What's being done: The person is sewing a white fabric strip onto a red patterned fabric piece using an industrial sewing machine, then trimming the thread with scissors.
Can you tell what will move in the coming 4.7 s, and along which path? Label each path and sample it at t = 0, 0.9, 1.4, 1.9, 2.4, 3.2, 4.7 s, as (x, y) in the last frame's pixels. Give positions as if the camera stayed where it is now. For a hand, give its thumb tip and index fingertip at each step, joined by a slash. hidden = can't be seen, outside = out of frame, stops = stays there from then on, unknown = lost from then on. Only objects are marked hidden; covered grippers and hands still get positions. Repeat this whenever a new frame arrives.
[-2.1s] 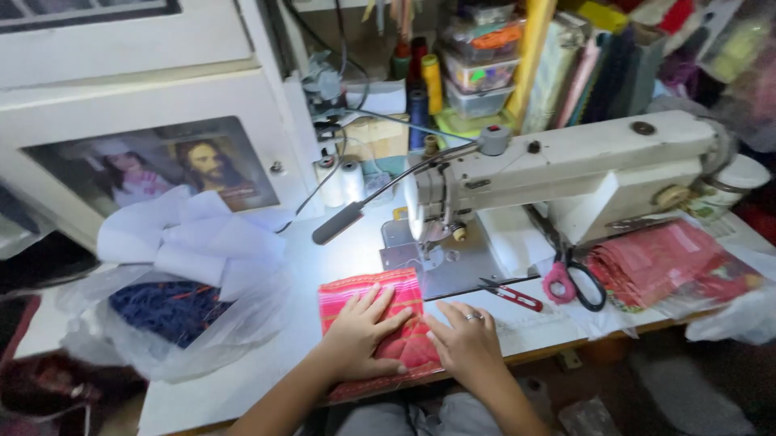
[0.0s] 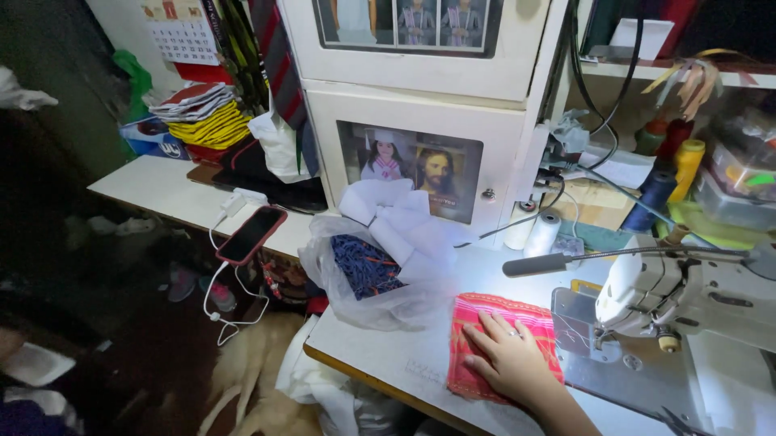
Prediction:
white fabric strip: (388, 212) (396, 187) (389, 152) (457, 176) (517, 348) outside (561, 411)
right hand: (466, 356)/(465, 326) (467, 361)/(468, 332) (470, 361)/(471, 332) (494, 336)/(486, 327) (593, 433)/(577, 423) outside (581, 357)/(591, 334)

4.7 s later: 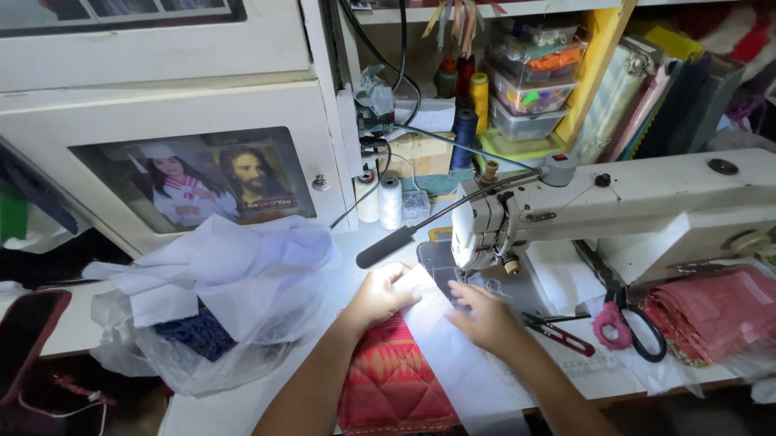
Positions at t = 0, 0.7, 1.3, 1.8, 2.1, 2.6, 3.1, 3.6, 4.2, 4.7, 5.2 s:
white fabric strip: (455, 357) (451, 339) (447, 368) (444, 349) (451, 348) (458, 354) (453, 350) (459, 374) (468, 366) (454, 350) (468, 362)
left hand: (419, 296)/(415, 285) (396, 269)/(389, 270) (414, 285)/(402, 282) (402, 267)/(404, 256) (407, 283)/(408, 267) (427, 300)/(424, 278) (420, 292)/(417, 268) (441, 307)/(436, 283) (439, 302)/(431, 290) (435, 294)/(425, 270) (454, 312)/(447, 286)
right hand: (452, 311)/(453, 283) (430, 293)/(428, 290) (435, 321)/(406, 301) (425, 313)/(426, 322) (429, 317)/(441, 321) (433, 323)/(457, 319) (443, 313)/(449, 300) (349, 273)/(364, 246) (347, 258)/(373, 246) (464, 371)/(464, 331) (488, 381)/(498, 345)

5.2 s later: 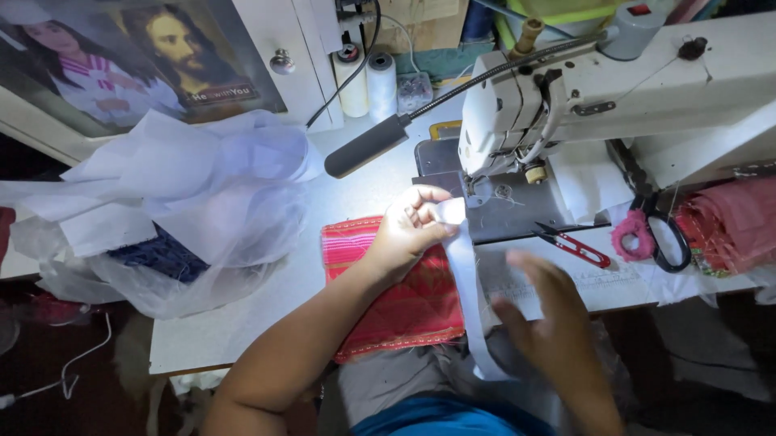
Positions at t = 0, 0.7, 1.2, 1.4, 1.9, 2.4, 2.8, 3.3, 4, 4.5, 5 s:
red patterned quilted fabric square: (400, 297) (400, 297) (400, 297) (392, 295) (408, 298) (412, 310) (411, 309) (406, 306) (418, 290) (438, 281) (446, 277)
white fabric strip: (468, 285) (470, 289) (473, 287) (506, 298) (487, 300) (486, 327) (484, 332) (483, 329) (493, 350) (514, 348) (521, 338)
left hand: (454, 231)/(447, 200) (449, 223)/(436, 193) (441, 217)/(430, 192) (422, 228)/(413, 206) (445, 240)/(442, 234) (452, 252)/(453, 260) (454, 253)/(451, 251) (453, 248)/(443, 243) (442, 217)/(436, 202) (458, 215)/(446, 189) (459, 203)/(446, 178)
right hand: (489, 307)/(502, 266) (457, 253)/(463, 255) (467, 235)/(466, 243) (501, 243)/(504, 256) (478, 243)/(483, 253) (467, 255)/(472, 267) (469, 262)/(466, 267) (463, 257)/(457, 260) (460, 245)/(457, 222) (479, 239)/(466, 219) (484, 230)/(471, 211)

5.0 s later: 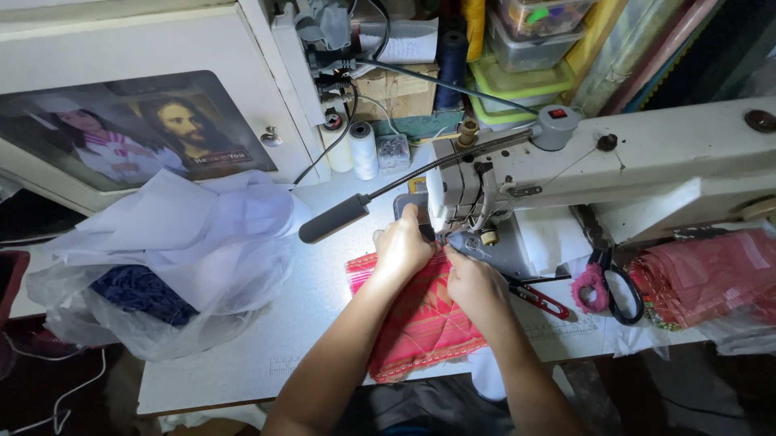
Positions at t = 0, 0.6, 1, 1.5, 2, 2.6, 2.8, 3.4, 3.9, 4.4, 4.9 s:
white fabric strip: (485, 372) (485, 370) (488, 373) (483, 374) (481, 368) (478, 364) (480, 368) (476, 370) (479, 365) (475, 339) (472, 341)
left hand: (432, 245)/(421, 223) (440, 278)/(440, 262) (428, 259)/(424, 242) (425, 260)/(419, 255) (427, 261)/(429, 243) (427, 263)/(426, 241) (428, 262)/(425, 243) (424, 258)/(427, 237) (423, 251)/(424, 234) (425, 246)/(425, 227) (428, 252)/(431, 237)
right hand: (456, 269)/(446, 251) (451, 265)/(452, 253) (451, 273)/(447, 249) (452, 280)/(452, 251) (449, 279)/(450, 254) (445, 280)/(447, 251) (444, 279)/(445, 251) (445, 278)/(437, 262) (441, 267)/(442, 246) (451, 255)/(450, 240) (452, 244)/(446, 242)

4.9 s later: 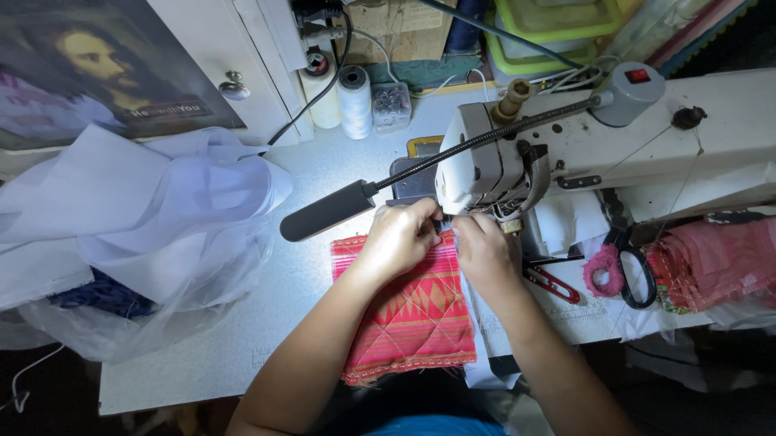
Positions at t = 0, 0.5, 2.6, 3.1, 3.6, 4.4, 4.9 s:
red patterned quilted fabric square: (406, 305) (410, 297) (407, 284) (418, 303) (408, 294) stops
white fabric strip: (479, 339) (485, 338) (481, 324) (484, 343) (477, 377) (474, 388) (476, 394)
left hand: (433, 239)/(437, 220) (430, 227)/(433, 204) (431, 218)/(433, 189) (454, 257)/(452, 235) (472, 405)/(476, 390) (490, 406)/(475, 401) (470, 354)/(468, 350)

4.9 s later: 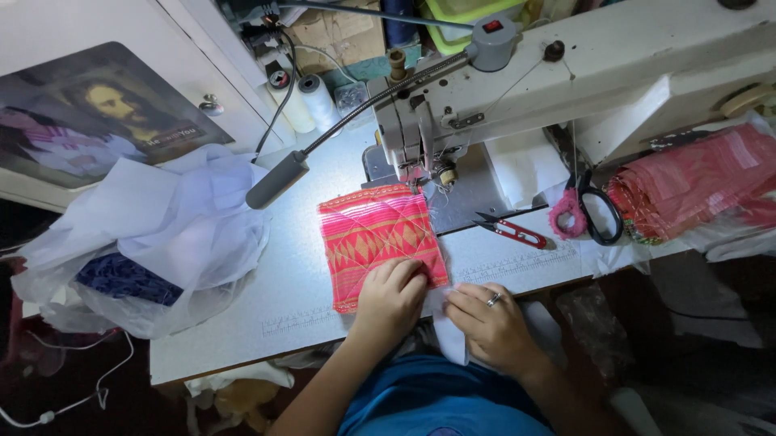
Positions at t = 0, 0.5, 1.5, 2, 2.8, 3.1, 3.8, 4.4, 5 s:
red patterned quilted fabric square: (381, 246) (377, 242) (380, 248) (380, 248) (376, 247) (376, 246) (375, 247) (375, 240) (366, 221)
white fabric strip: (446, 325) (440, 309) (444, 327) (441, 319) (443, 317) (445, 319) (437, 317) (437, 313) (439, 300)
left hand: (424, 281)/(423, 279) (397, 263)/(407, 248) (436, 289)/(433, 279) (440, 297)/(427, 267) (435, 305)/(424, 260) (435, 304)/(425, 262) (424, 277)/(419, 242) (422, 268)/(418, 234) (417, 245)/(411, 209)
right hand: (462, 318)/(445, 307) (465, 322)/(442, 307) (462, 320)/(445, 309) (458, 265)/(443, 255) (451, 276)/(437, 264) (453, 295)/(428, 284) (442, 305)/(427, 286) (442, 298)/(426, 277) (436, 267)/(421, 249)

